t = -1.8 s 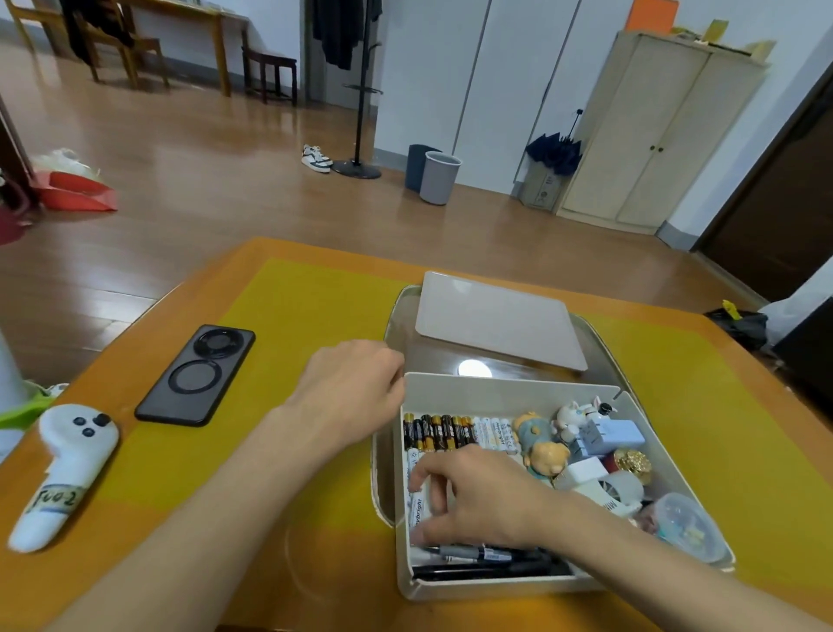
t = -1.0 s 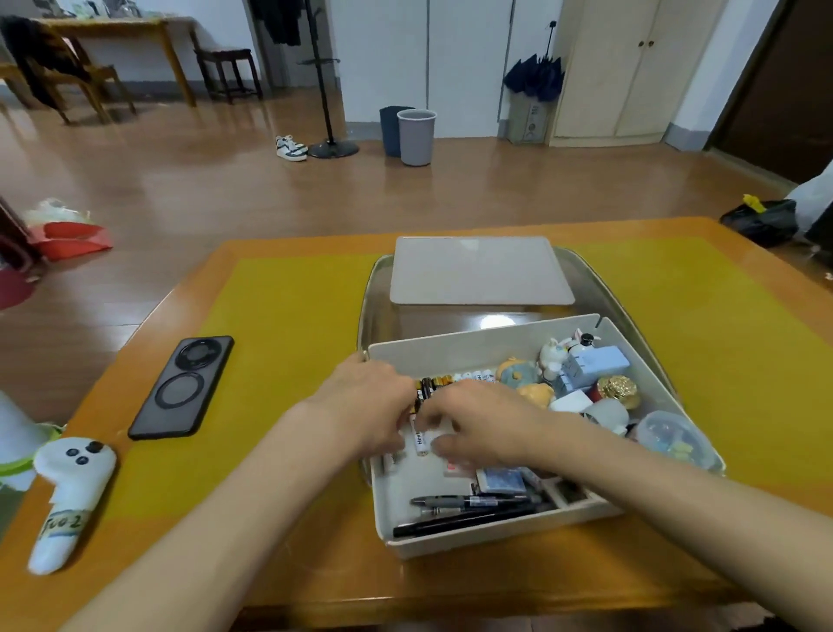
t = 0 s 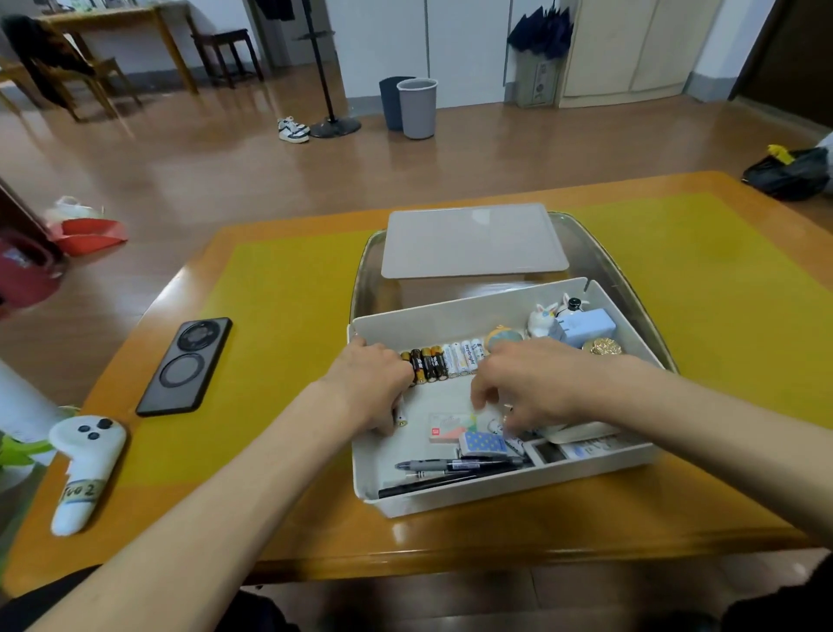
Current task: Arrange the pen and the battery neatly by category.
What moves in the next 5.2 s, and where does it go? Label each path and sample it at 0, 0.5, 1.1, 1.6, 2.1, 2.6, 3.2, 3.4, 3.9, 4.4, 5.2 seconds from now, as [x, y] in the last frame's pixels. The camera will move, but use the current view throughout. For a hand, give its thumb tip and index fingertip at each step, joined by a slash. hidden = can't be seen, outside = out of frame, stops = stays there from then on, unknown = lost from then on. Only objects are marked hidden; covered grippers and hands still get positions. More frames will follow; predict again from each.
pink and green eraser: [452, 427] [452, 427] [452, 427] [452, 427] [452, 427] [452, 427] [452, 427] [452, 427] [452, 427] [428, 435] [497, 360]
white battery: hidden [479, 407] [423, 371] hidden hidden hidden hidden hidden [405, 399] stops
white battery: hidden hidden hidden hidden [456, 390] [434, 386] [440, 401] [440, 401] [417, 390] stops
left hand: [392, 414]/[397, 391] [404, 419]/[400, 387] [387, 387]/[382, 368] [420, 408]/[420, 378] [417, 408]/[409, 379] [422, 395]/[410, 373] [429, 389]/[441, 386] [429, 385]/[443, 381] [400, 353]/[414, 350] [393, 335]/[393, 338] [454, 405]/[454, 404]
right hand: [501, 430]/[472, 400] [486, 407]/[473, 396] [426, 378]/[426, 376] [500, 447]/[478, 406] [475, 392]/[456, 376] [435, 393]/[445, 377] [483, 437]/[470, 407] [487, 412]/[474, 398] [441, 419]/[429, 407] [433, 434]/[417, 418] [489, 362]/[492, 342]

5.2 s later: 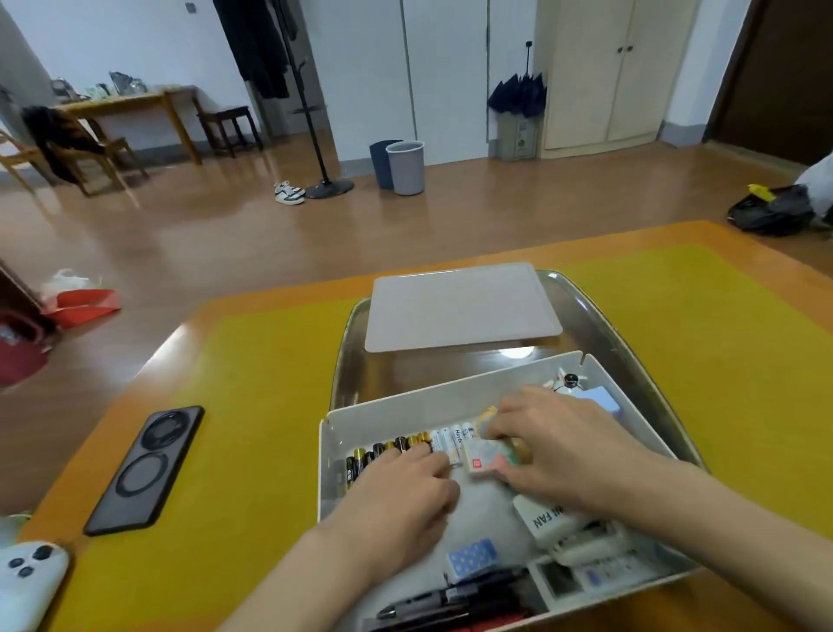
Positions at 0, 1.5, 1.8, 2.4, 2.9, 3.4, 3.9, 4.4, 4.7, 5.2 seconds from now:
white mini fan: [553, 516] [553, 516] [553, 516] [553, 516] [553, 516] [561, 511] [547, 489] [419, 541] [402, 558] [398, 548]
pink and green eraser: [489, 456] [446, 495] stops
blue dotted eraser: [472, 558] [460, 516] [481, 442] [493, 488] stops
grey and black click pen: [450, 593] [450, 593] [450, 593] [450, 593] [450, 593] [478, 553] [468, 557] [441, 576] stops
left hand: [444, 513]/[444, 509] [415, 514]/[398, 475] [448, 505]/[430, 473] [459, 496]/[435, 467] [457, 494]/[430, 469] [480, 587]/[466, 546] [458, 570]/[455, 529] [382, 506]/[379, 495] [372, 490]/[375, 474] [401, 580]/[392, 529]
right hand: [480, 462]/[483, 432] [477, 527]/[470, 509] [483, 460]/[473, 436] [467, 468]/[486, 460] [484, 495]/[473, 456] [573, 524]/[533, 474] [559, 519]/[527, 464] [427, 559]/[419, 516] [409, 574]/[407, 522] [399, 561]/[405, 521]

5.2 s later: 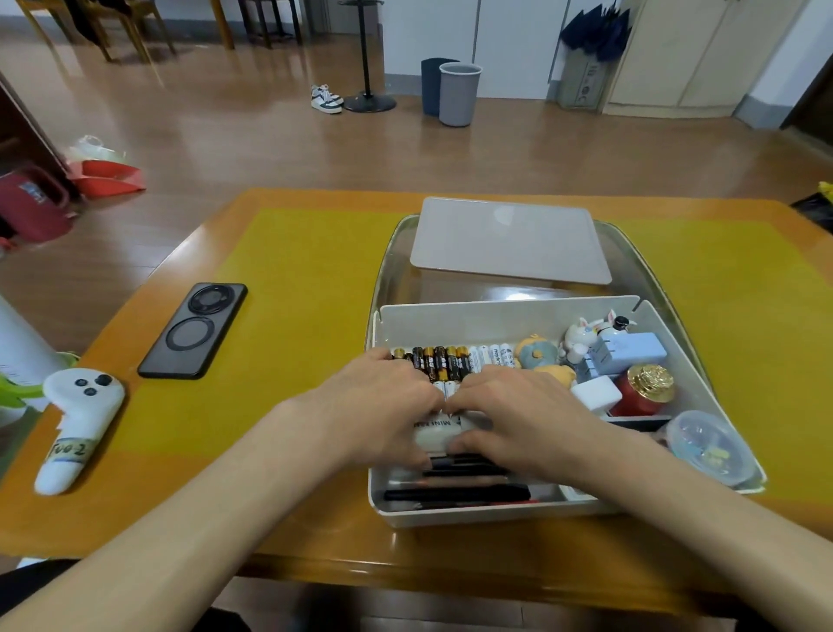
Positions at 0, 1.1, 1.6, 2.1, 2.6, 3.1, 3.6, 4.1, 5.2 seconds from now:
white mini fan: [442, 430] [448, 444] [438, 443] [457, 444] [452, 445] [447, 447] [460, 439] [460, 439] hidden
round clear container of clips: [708, 448] [708, 448] [708, 448] [708, 448] [739, 455] [707, 392] [525, 429] [511, 429] hidden
left hand: [438, 459]/[431, 418] [428, 466]/[419, 423] [415, 451]/[408, 419] [468, 455]/[445, 420] [626, 473]/[599, 431] [566, 368]/[543, 369] [460, 469]/[454, 418] [468, 458]/[459, 412] [613, 475]/[575, 440]
right hand: [440, 442]/[443, 413] [453, 468]/[452, 425] [488, 432]/[482, 405] [567, 394]/[564, 386] [700, 502]/[657, 412] [680, 416]/[644, 357] [516, 454]/[479, 397] [513, 451]/[489, 396] [672, 460]/[664, 430]

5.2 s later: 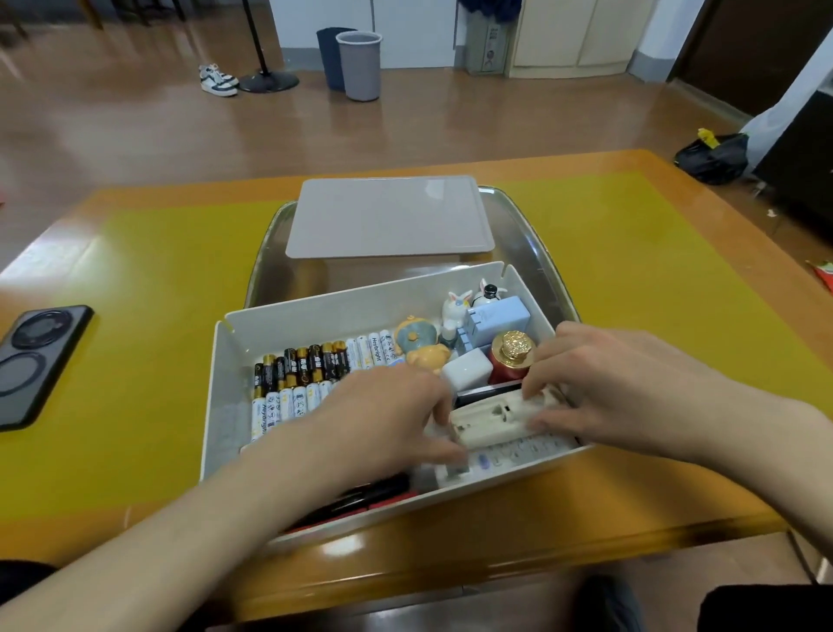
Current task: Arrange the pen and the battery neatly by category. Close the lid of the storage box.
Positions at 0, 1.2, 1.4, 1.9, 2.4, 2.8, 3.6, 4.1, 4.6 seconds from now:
white storage box: [393, 401] [393, 401] [393, 401] [410, 408] [411, 386] stops
pink and green eraser: [363, 387] [363, 387] [363, 387] [363, 387] [363, 387] [363, 387] [363, 387] [370, 365] [369, 363]
blue dotted eraser: [404, 379] [404, 379] [404, 379] [404, 379] [404, 379] [404, 379] [404, 355] hidden hidden
red pen: [351, 512] [310, 508] [309, 467] stops
left hand: [473, 452]/[441, 421] [323, 454]/[312, 411] [309, 383]/[298, 375] [225, 355]/[180, 388] [232, 312]/[205, 335] [259, 281]/[236, 294] [259, 284]/[243, 284] [356, 370]/[357, 353] [360, 360]/[361, 343]
right hand: [522, 427]/[521, 397] [374, 495]/[395, 455] [338, 414]/[361, 417] [504, 282]/[522, 294] [533, 274]/[535, 286] [418, 346]/[401, 314] [391, 375]/[404, 348] [378, 422]/[388, 378] [375, 425]/[396, 377]

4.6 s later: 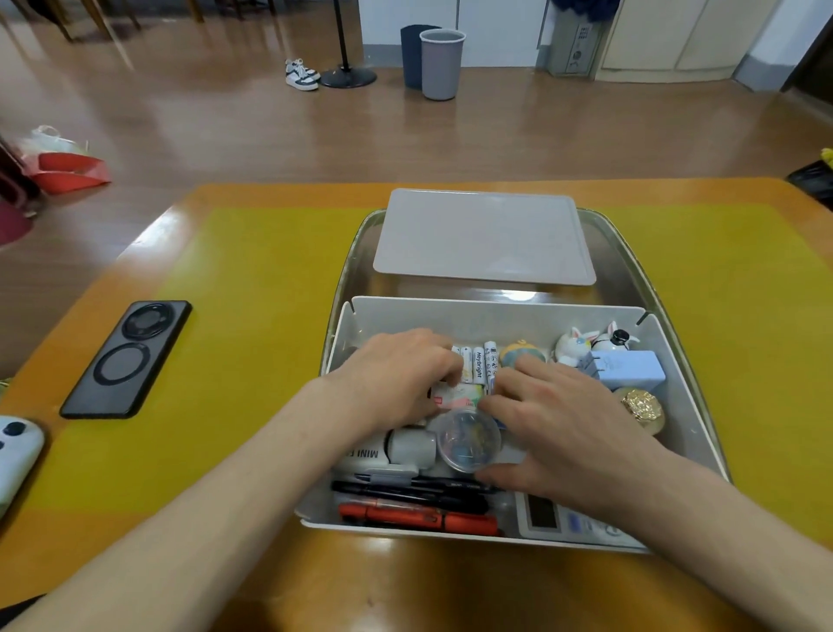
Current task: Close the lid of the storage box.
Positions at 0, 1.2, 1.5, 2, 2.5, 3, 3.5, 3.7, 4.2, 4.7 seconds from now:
white storage box: [508, 421] [508, 421] [508, 421] [508, 421] [508, 421] [508, 421] [496, 443] [494, 440] [508, 397] [518, 373]
grey box lid: [484, 236] [485, 232] [487, 217] [547, 226] [537, 341] [510, 419] [506, 417] [503, 413] [519, 370] [532, 347]
left hand: [453, 397]/[455, 379] [401, 239]/[390, 244] [392, 198]/[373, 220] [376, 197]/[358, 228] [297, 308]/[310, 331] [318, 397]/[332, 422] [316, 397]/[323, 440] [322, 391]/[329, 370] [351, 352]/[351, 333] [378, 333]/[398, 321]
right hand: [473, 478]/[491, 423] [568, 256]/[574, 260] [577, 236]/[591, 237] [736, 232]/[722, 213] [784, 346]/[792, 319] [712, 422]/[689, 390] [708, 421]/[690, 397] [706, 421]/[684, 393] [702, 375]/[675, 347] [711, 355]/[680, 329]

